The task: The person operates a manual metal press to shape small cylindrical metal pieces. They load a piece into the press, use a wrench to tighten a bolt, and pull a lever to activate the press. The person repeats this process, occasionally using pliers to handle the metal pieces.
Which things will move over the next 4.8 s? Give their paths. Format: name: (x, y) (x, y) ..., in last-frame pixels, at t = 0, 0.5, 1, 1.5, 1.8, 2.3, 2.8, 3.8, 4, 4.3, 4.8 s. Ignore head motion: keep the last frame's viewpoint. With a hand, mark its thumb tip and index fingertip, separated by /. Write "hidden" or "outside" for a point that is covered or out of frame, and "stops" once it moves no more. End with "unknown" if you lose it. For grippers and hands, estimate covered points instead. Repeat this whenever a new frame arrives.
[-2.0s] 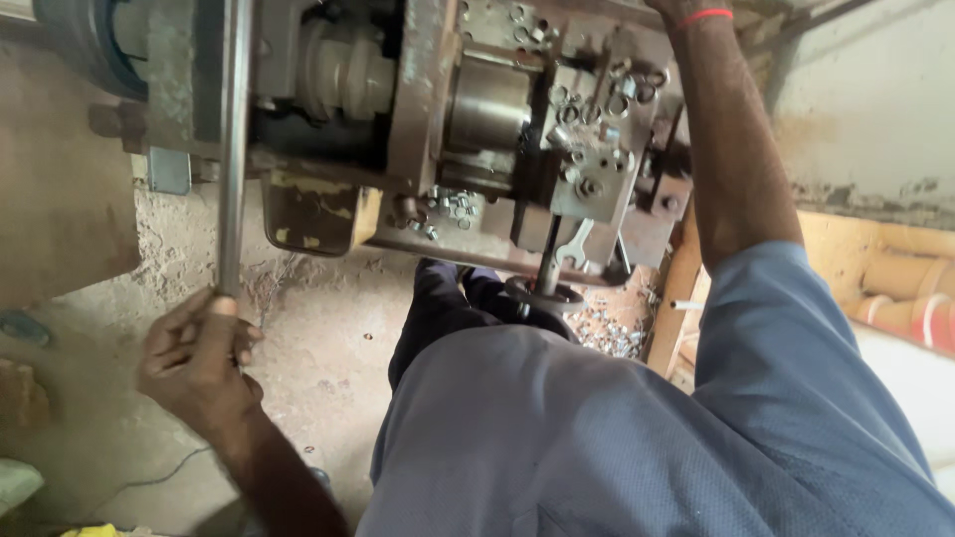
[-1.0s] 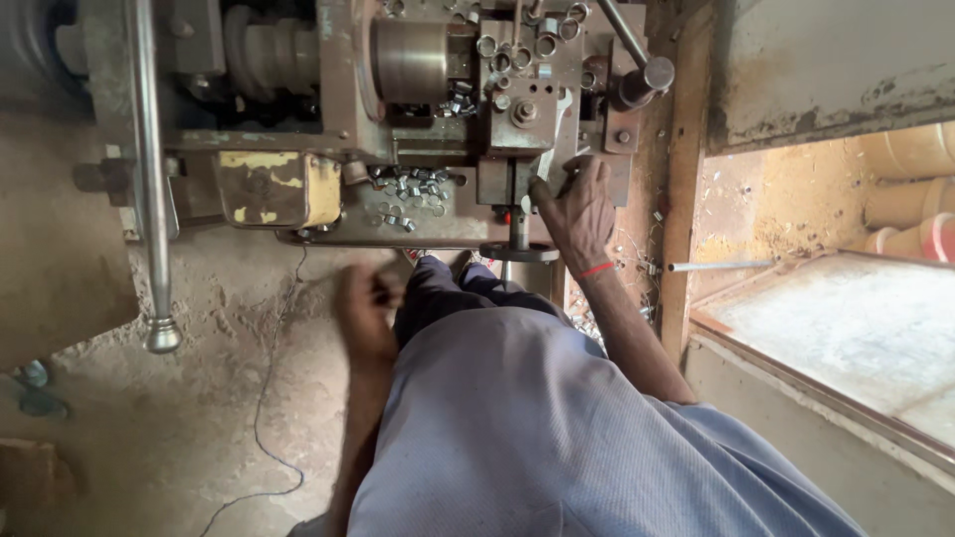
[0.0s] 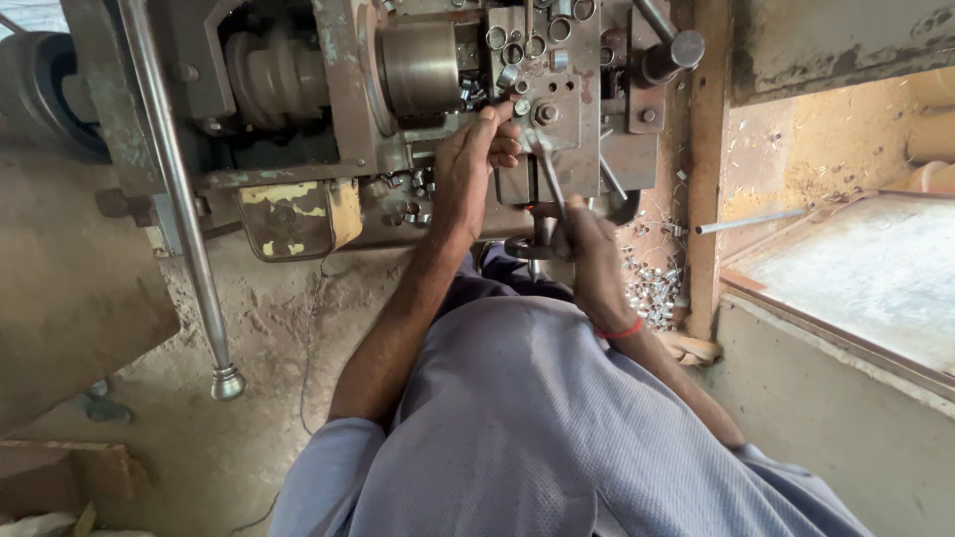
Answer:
double open-ended wrench: (551, 179) (499, 177) (502, 176) (504, 173) (507, 166) (506, 163) (558, 156) (576, 134) (583, 137) (635, 154) (576, 158)
left hand: (487, 116)/(512, 107) (507, 121)/(508, 102) (509, 111)/(510, 100) (509, 106)/(498, 92) (507, 114)/(491, 108) (503, 131)/(516, 167) (543, 128)/(580, 150) (520, 170)/(524, 193) (514, 176)/(520, 191) (510, 152)/(505, 140) (535, 102)/(518, 97)
right hand: (575, 201)/(543, 214) (493, 200)/(480, 193) (498, 188)/(475, 183) (526, 154)/(496, 202) (530, 150)/(498, 201) (526, 141)/(483, 176) (561, 134)/(563, 182) (587, 160)/(601, 142) (599, 165)/(611, 151) (615, 186)/(612, 180) (569, 176)/(584, 153)

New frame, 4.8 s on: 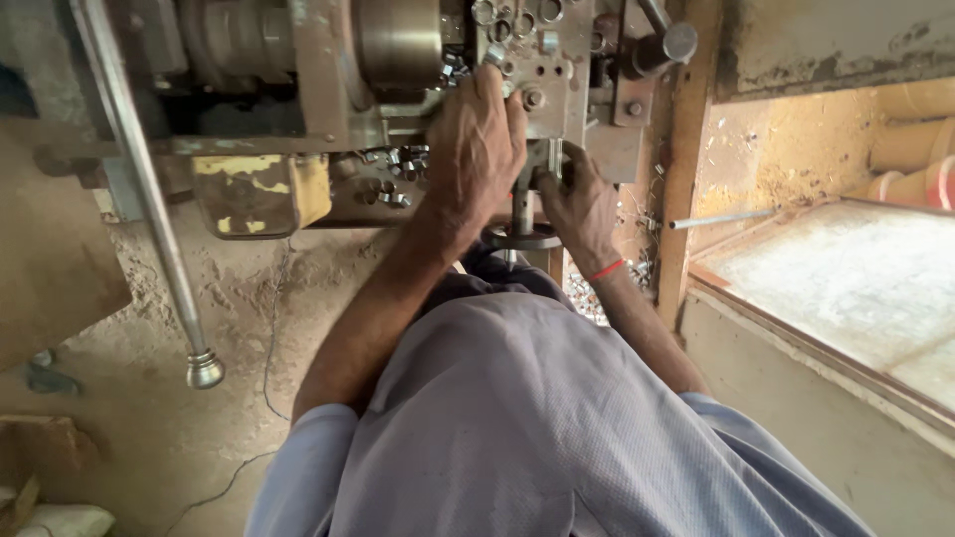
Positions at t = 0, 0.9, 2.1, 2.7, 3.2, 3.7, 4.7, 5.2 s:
L-shaped hex key: (586, 158) (582, 150) (612, 89) (550, 53) (534, 53) (557, 50) (570, 33) (576, 47)
left hand: (515, 89)/(496, 83) (513, 71)/(483, 122) (497, 145)/(471, 87) (518, 148)/(500, 57) (517, 142)/(503, 53) (510, 136)/(495, 50) (510, 132)/(500, 50) (516, 128)/(508, 55)
right hand: (548, 170)/(563, 146) (588, 166)/(588, 159) (627, 113)/(618, 91) (544, 52)/(543, 48) (525, 64)/(539, 56) (643, 73)/(610, 67) outside/(627, 0) outside/(620, 21)

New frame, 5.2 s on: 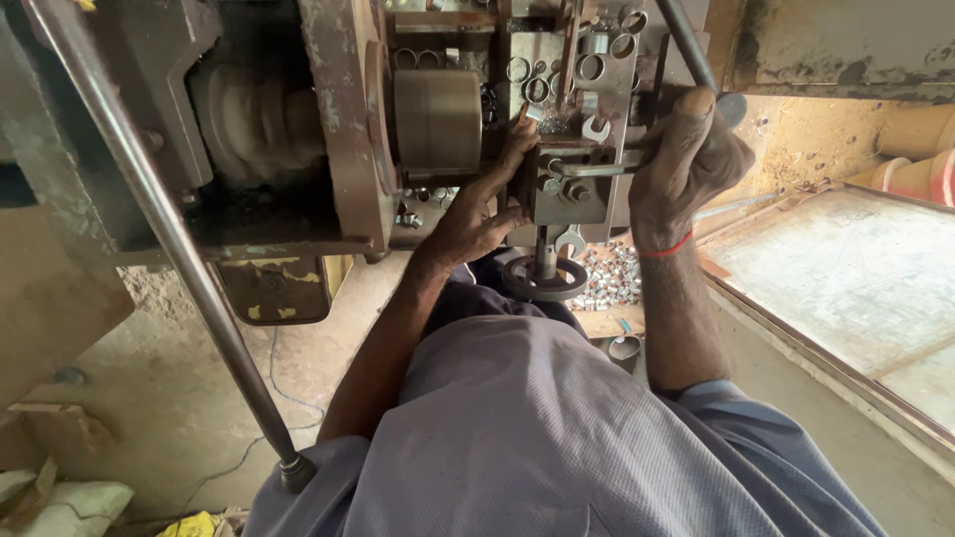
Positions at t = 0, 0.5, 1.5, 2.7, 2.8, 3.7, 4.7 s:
L-shaped hex key: (609, 170) (608, 154) (583, 174) (579, 187) stops
right hand: (706, 105)/(656, 134) (694, 82)/(655, 116) (592, 174)/(595, 165) (582, 191)/(599, 178) stops

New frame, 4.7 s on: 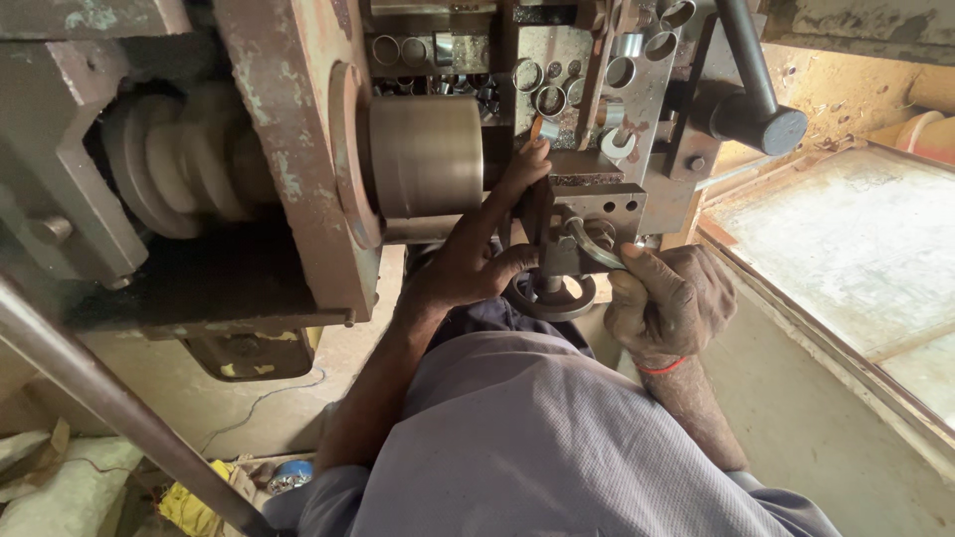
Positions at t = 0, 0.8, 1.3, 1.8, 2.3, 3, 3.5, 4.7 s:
double open-ended wrench: (615, 154) (615, 154) (615, 154) (615, 154) (615, 154) (615, 154) (615, 154) (626, 189)
L-shaped hex key: (606, 257) (632, 267) (639, 254) (652, 231) (619, 242) (602, 253) (602, 252) (637, 297)
left hand: (545, 261)/(543, 162) (542, 264)/(539, 167) (538, 259)/(537, 163) (538, 257)/(539, 162) (541, 254)/(544, 161) (543, 255)/(542, 164) (539, 251)/(532, 158) (554, 229)/(560, 211)
right hand: (616, 263)/(634, 246) (718, 338)/(673, 270) (752, 306)/(715, 267) (834, 234)/(737, 164) (658, 238)/(653, 235) (605, 259)/(623, 234) (601, 251)/(622, 234) (615, 227)/(648, 202)

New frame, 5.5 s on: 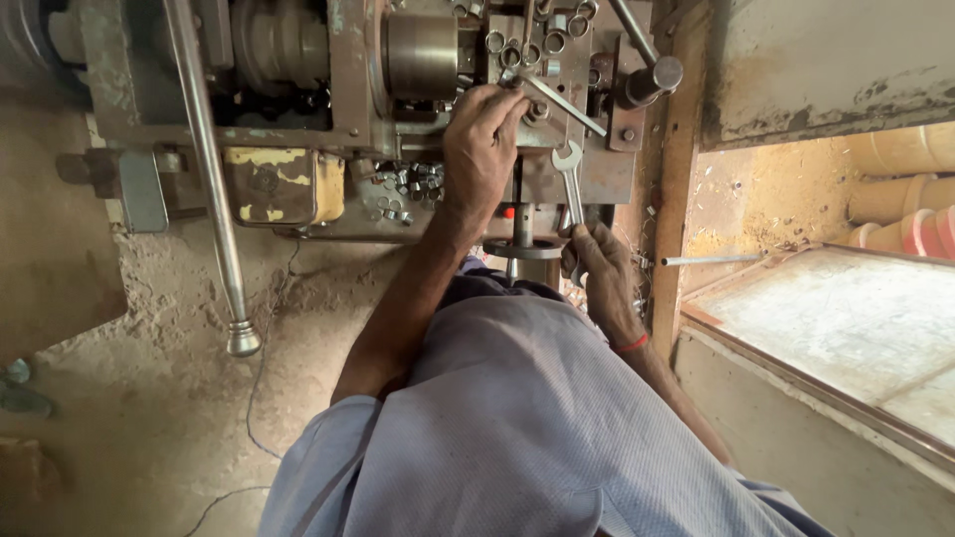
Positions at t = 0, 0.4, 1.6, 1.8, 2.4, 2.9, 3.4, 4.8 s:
double open-ended wrench: (575, 206) (549, 192) (541, 169) (534, 168) (538, 172) (492, 176) (458, 171) (534, 168)
left hand: (524, 105)/(521, 96) (506, 109)/(506, 98) (499, 113)/(505, 125) (476, 129)/(481, 110) (500, 128)/(494, 76) (489, 143)/(495, 89) (470, 142)/(485, 84) (503, 133)/(498, 88)
right hand: (582, 229)/(563, 238) (558, 212)/(543, 227) (546, 184)/(540, 182) (540, 184)/(531, 184) (542, 172)/(526, 194) (465, 198)/(465, 206) (416, 162)/(425, 188) (510, 215)/(528, 212)

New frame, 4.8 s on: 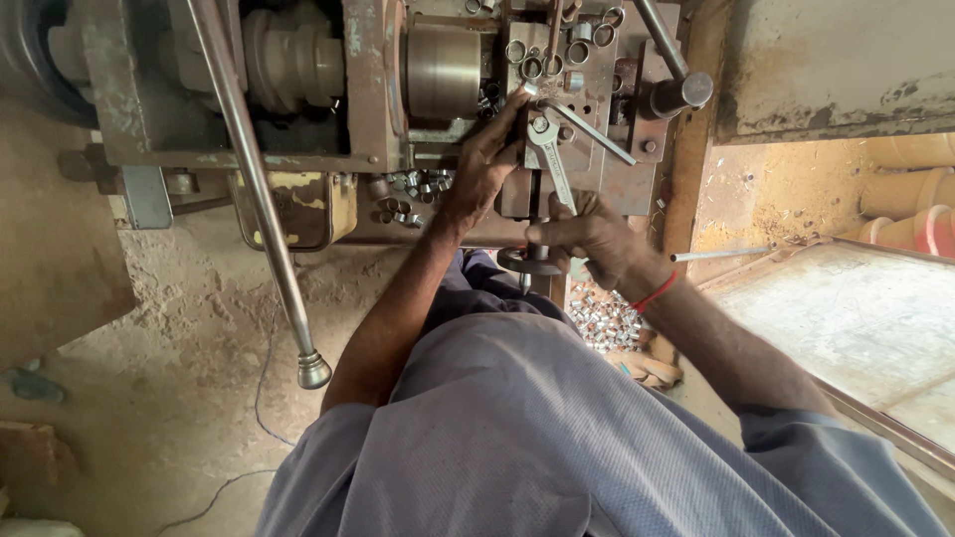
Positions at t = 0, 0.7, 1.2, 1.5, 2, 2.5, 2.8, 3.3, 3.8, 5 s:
long steel lever with ball end: (254, 179) (254, 179) (254, 179) (254, 179) (253, 183) (185, 154) (161, 128) (140, 100) (126, 99) (134, 101)
double open-ended wrench: (563, 186) (535, 190) (685, 207) (591, 161) (570, 165) stops
L-shaped hex key: (589, 130) (589, 130) (589, 130) (589, 130) (568, 95) (550, 98) (548, 106) (556, 102) (799, 114) hidden
left hand: (524, 141)/(519, 92) (520, 140)/(516, 88) (500, 180)/(488, 146) (432, 247)/(433, 227) (282, 319)/(257, 279) (244, 295)/(167, 270) (217, 303)/(157, 261) (186, 305)/(103, 253) (143, 296)/(68, 275) (146, 266)/(138, 243)
right hand: (534, 232)/(554, 230) (497, 217)/(524, 229) (663, 216)/(640, 204) (593, 165)/(583, 165) (595, 96)/(594, 99) (556, 86)/(563, 97) (556, 81)/(559, 79) (567, 89)/(572, 92) (790, 130)/(759, 122) unknown

